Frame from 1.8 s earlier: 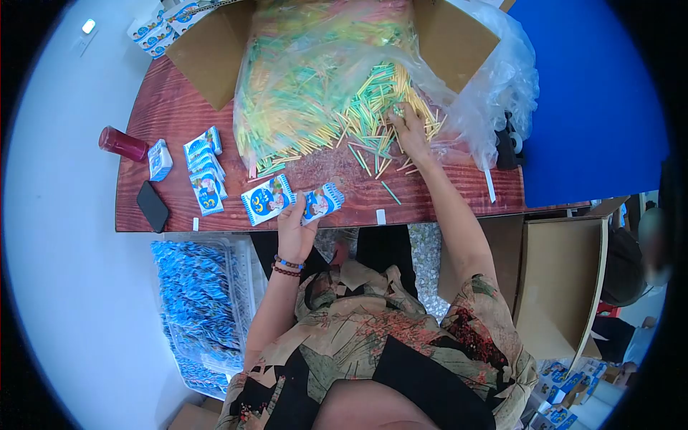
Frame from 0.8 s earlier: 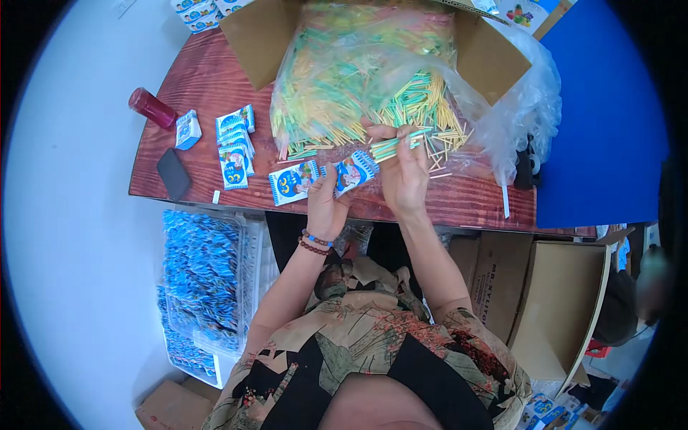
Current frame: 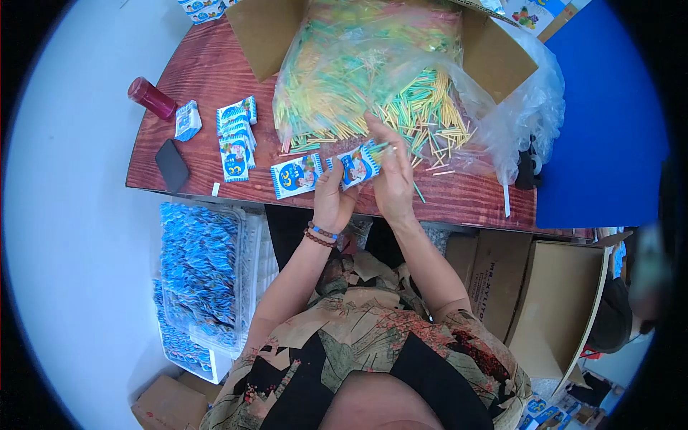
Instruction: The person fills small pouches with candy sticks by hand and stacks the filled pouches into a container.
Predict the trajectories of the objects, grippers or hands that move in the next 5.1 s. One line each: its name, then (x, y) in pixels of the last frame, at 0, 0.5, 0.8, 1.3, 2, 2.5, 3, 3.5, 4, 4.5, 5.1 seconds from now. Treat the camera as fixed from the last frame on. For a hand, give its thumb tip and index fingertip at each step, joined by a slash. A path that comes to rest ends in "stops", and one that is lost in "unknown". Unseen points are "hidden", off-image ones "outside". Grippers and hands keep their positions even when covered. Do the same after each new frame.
blue and white candy pouch: (356, 166) (352, 173) (354, 174) (349, 170) (299, 164) (233, 159) (236, 161) stops
blue and white candy pouch: (297, 175) (297, 175) (297, 175) (297, 175) (297, 175) (297, 175) (302, 175) (303, 154) (338, 175) (346, 180) (350, 182)
bunch of green and yellow candy sticks: (377, 148) (368, 169) (372, 171) hidden hidden hidden hidden hidden hidden hidden hidden
single green candy stick: (418, 191) (418, 191) (409, 163) hidden hidden hidden hidden hidden hidden hidden hidden
left hand: (333, 161)/(348, 152) (333, 169)/(348, 165) (336, 168)/(351, 164) (330, 165)/(348, 156) (284, 172)/(289, 160) (242, 177)/(214, 167) (246, 171)/(215, 163) (278, 169)/(259, 154) (325, 168)/(326, 160) (336, 176)/(336, 168) (344, 179)/(345, 176)
right hand: (385, 150)/(373, 125) (424, 182)/(430, 174) (414, 173)/(417, 167) (373, 166)/(370, 150) (305, 162)/(304, 159) (234, 149)/(239, 148) (305, 171)/(310, 153) (311, 144)/(310, 142) (351, 169)/(346, 168) (361, 175)/(357, 173) (365, 174)/(362, 173)

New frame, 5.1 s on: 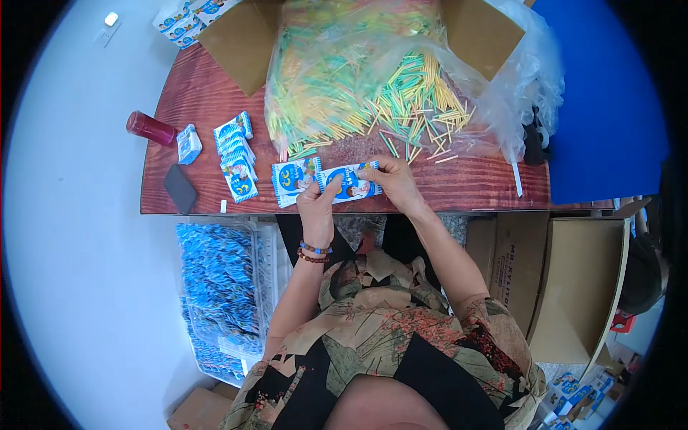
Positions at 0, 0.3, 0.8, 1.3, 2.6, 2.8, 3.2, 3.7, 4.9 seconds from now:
blue and white candy pouch: (350, 182) (350, 181) (354, 186) (356, 192) (340, 183) (345, 179) (357, 187) (363, 178) (364, 188)
left hand: (339, 181)/(340, 179) (334, 180)/(338, 183) (345, 181)/(349, 179) (344, 178)/(352, 178) (319, 179)/(326, 176) (321, 177)/(331, 177) (338, 175)/(349, 178) (347, 170)/(356, 174) (344, 179)/(350, 181)
right hand: (360, 173)/(357, 173) (362, 178)/(359, 171) (376, 178)/(373, 175) (378, 176)/(375, 183) (382, 162)/(375, 164) (378, 182)/(374, 167) (368, 199)/(361, 186) (402, 174)/(396, 175) (446, 93)/(450, 90)

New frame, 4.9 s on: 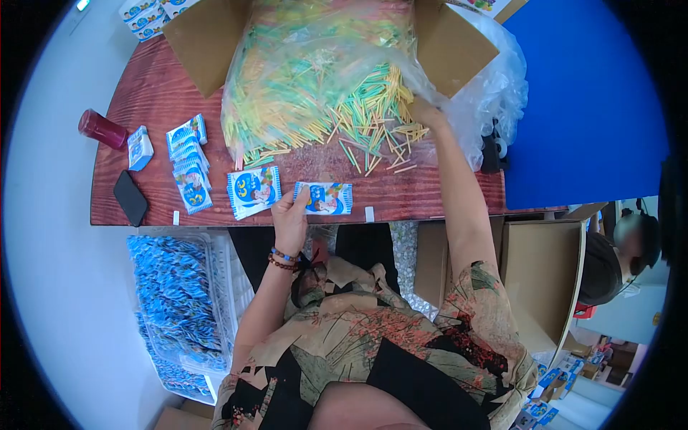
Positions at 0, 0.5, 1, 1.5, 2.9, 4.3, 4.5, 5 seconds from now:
blue and white candy pouch: (324, 198) (322, 198) (322, 198) (319, 175) (300, 175) (304, 165) (292, 161) (195, 195)
bunch of yellow candy sticks: hidden (413, 94) (393, 108) (391, 130) (314, 167) hidden hidden hidden
left hand: (305, 190)/(311, 192) (304, 190)/(311, 192) (305, 191)/(311, 192) (295, 176)/(308, 176) (278, 181)/(290, 173) (265, 182)/(256, 168) (265, 183)/(247, 165) (195, 208)/(171, 204)
right hand: (408, 103)/(411, 100) (406, 100)/(402, 99) (384, 116)/(385, 109) (393, 122)/(388, 117) (358, 154)/(360, 150) (307, 165)/(311, 159) (299, 163)/(296, 155) (191, 184)/(195, 181)

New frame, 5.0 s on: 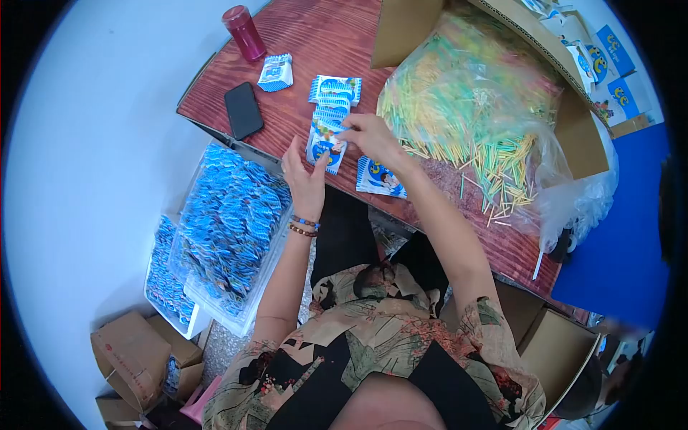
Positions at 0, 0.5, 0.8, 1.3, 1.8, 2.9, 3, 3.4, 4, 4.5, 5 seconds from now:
blue and white candy pouch: (380, 177) (385, 173) (391, 163) (412, 176) (423, 188) (431, 201) (430, 203) stops
left hand: (329, 157)/(302, 140) (333, 161)/(308, 142) (335, 161)/(311, 141) (413, 168)/(415, 163) (418, 177)/(421, 174) (433, 190)/(440, 199) (432, 191)/(439, 200) (428, 194)/(435, 201) stops
right hand: (340, 134)/(342, 134) (402, 172)/(410, 154) (406, 160)/(412, 157) (435, 182)/(432, 174) (446, 189)/(443, 194) (530, 184)/(530, 179) (528, 179)/(529, 177) (512, 157)/(518, 164) (518, 149)/(528, 152) stops

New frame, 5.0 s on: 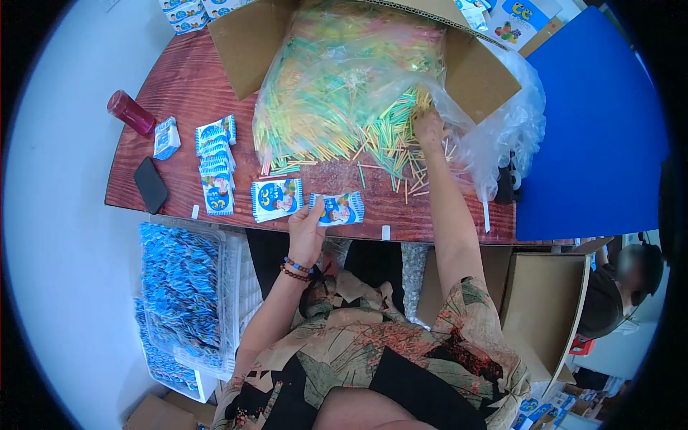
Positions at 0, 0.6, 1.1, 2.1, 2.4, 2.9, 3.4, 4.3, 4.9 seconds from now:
blue and white candy pouch: (338, 209) (337, 209) (336, 208) (338, 208) (338, 208) (338, 208) (338, 207) (336, 186) (329, 188)
bunch of green and yellow candy sticks: hidden hidden hidden hidden (416, 137) (413, 138) (430, 129) (404, 134) (377, 166)
left hand: (317, 201)/(327, 202) (319, 203)/(327, 202) (318, 203)/(326, 202) (319, 202)/(326, 202) (319, 201)/(326, 202) (320, 202)/(326, 202) (320, 202)/(325, 201) (316, 186)/(327, 186) (306, 185)/(319, 186)
right hand: (416, 111)/(427, 111) (413, 114)/(423, 111) (401, 130)/(397, 113) (415, 124)/(412, 123) (411, 136)/(408, 135) (408, 138)/(407, 135) (429, 126)/(422, 125) (418, 123)/(409, 119) (386, 155)/(381, 151)

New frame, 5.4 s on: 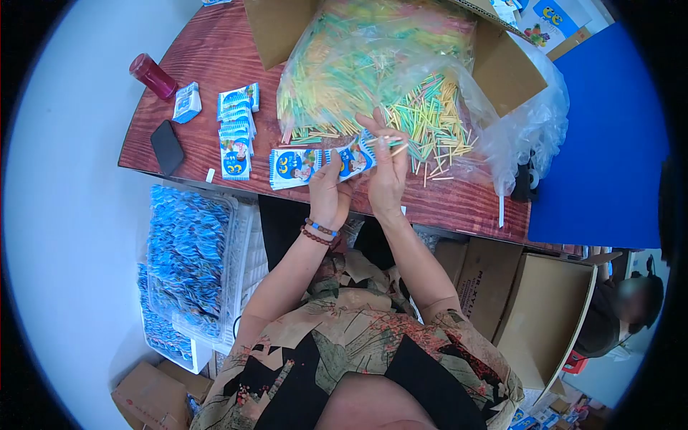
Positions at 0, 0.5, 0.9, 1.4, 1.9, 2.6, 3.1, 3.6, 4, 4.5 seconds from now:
blue and white candy pouch: (353, 158) (348, 154) (337, 154) (326, 145) (345, 146) (231, 165) (234, 158) hidden hidden hidden
stack of filled blue pouches: (237, 143) (237, 143) (237, 143) (237, 143) (237, 143) (237, 143) (236, 145) (228, 164) (229, 157) (226, 146)
bunch of green and yellow candy sticks: (387, 144) (372, 137) hidden hidden hidden hidden hidden hidden hidden hidden
left hand: (334, 153)/(347, 150) (327, 153)/(345, 146) (315, 155)/(329, 144) (309, 152)/(320, 138) (249, 158)/(244, 148) (243, 177)/(216, 170) (250, 161)/(204, 158) (241, 171)/(207, 166) (248, 170)/(196, 169) (154, 286)/(147, 287)
right hand: (386, 140)/(382, 135) (402, 120)/(376, 97) (353, 133)/(350, 102) (339, 150)/(339, 146) (362, 143)/(358, 138) (243, 140)/(245, 131) (226, 118)/(234, 106) (211, 178)/(209, 158) (223, 171)/(220, 150) (218, 151)/(218, 131)

